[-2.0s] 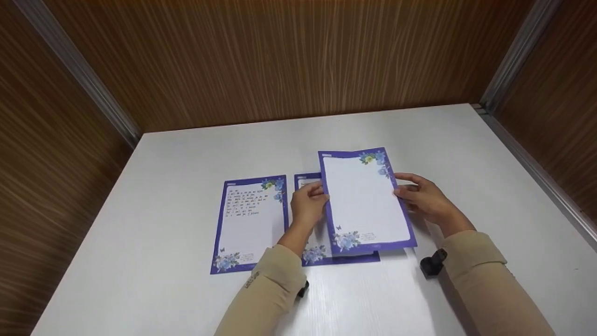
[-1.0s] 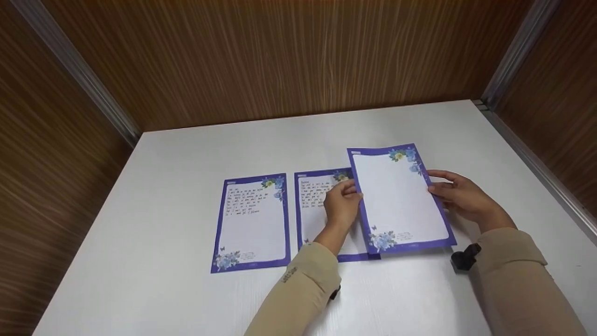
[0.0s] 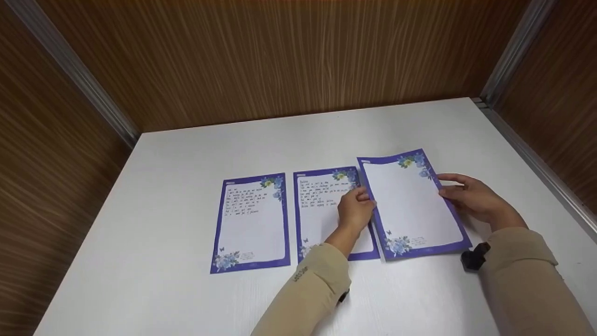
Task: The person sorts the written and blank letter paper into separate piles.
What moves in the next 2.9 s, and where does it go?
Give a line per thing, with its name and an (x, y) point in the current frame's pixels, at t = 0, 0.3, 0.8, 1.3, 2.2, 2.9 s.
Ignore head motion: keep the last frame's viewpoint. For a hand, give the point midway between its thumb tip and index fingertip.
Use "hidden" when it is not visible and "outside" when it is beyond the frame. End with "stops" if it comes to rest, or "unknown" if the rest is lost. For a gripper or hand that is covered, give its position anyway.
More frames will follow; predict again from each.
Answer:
left hand: (375, 192) (377, 194) (378, 195) (379, 192) (343, 184) (316, 186)
right hand: (442, 182) (444, 184) (447, 187) (450, 179) (425, 163) (378, 170)

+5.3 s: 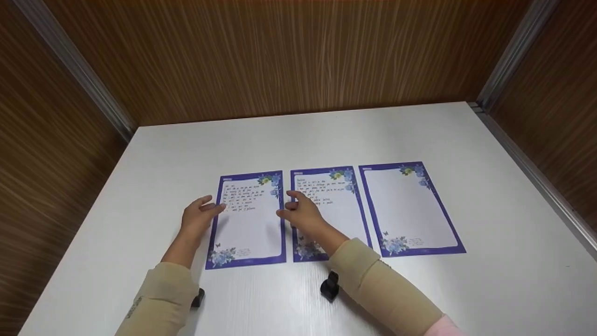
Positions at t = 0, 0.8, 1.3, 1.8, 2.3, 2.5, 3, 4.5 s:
written letter paper with purple floral border: (249, 217) (248, 218) (257, 217) (272, 211) (289, 208) (296, 207) (312, 205) (327, 211)
left hand: (222, 199) (219, 199) (226, 201) (242, 200) (259, 197) (266, 196) (282, 194) (294, 197)
right hand: (287, 199) (287, 197) (294, 196) (310, 193) (327, 190) (334, 190) (350, 187) (366, 191)

